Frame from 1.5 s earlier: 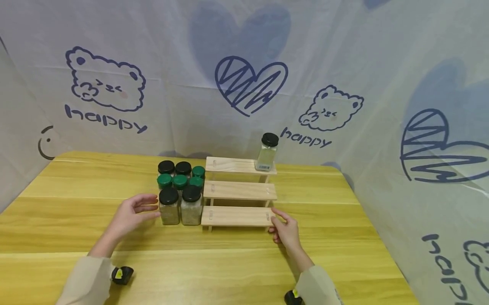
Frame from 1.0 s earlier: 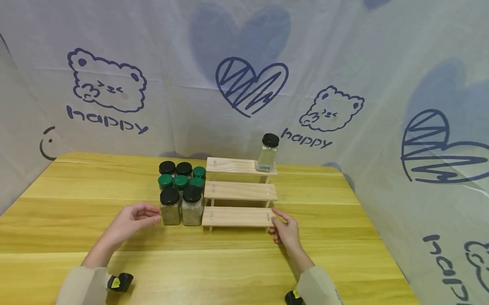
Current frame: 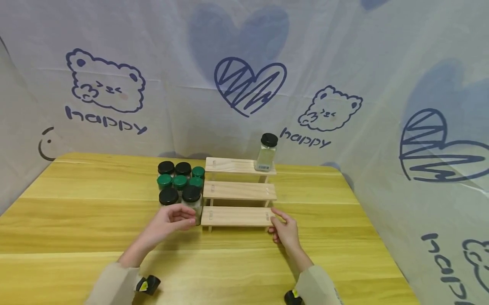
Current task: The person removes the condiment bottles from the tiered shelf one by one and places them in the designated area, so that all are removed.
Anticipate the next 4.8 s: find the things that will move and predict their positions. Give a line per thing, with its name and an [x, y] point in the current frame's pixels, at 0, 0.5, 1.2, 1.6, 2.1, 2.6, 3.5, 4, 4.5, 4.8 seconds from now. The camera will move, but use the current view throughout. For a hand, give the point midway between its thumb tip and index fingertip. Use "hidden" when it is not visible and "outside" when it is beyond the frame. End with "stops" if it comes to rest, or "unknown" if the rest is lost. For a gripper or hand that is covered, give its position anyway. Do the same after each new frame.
left hand: [196, 214] [219, 207] [240, 186] [247, 176] [254, 155] [259, 145] [264, 144] [263, 146] [259, 146] [255, 148]

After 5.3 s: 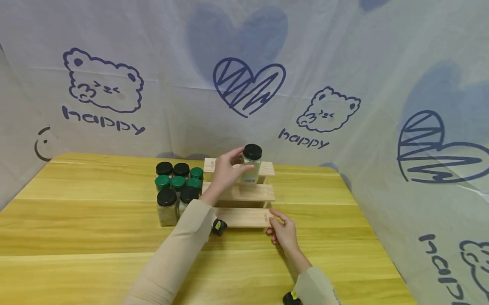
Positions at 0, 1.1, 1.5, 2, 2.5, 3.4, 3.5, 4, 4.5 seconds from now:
square glass spice jar with black lid: [251, 164] [237, 184] [235, 191] [226, 203] [216, 212] [187, 225] [184, 225] [167, 229] [147, 227]
left hand: [248, 156] [236, 174] [233, 181] [224, 194] [214, 203] [187, 216] [184, 216] [167, 220] [146, 217]

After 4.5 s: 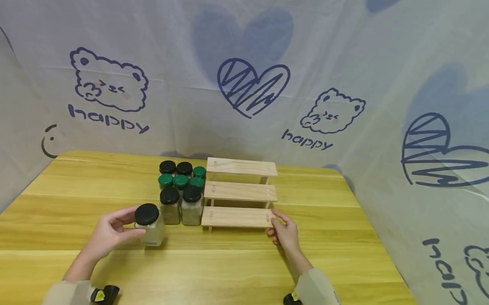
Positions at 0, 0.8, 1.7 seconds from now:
square glass spice jar with black lid: [151, 225] [149, 207] [153, 203]
left hand: [149, 216] [151, 199] [154, 194]

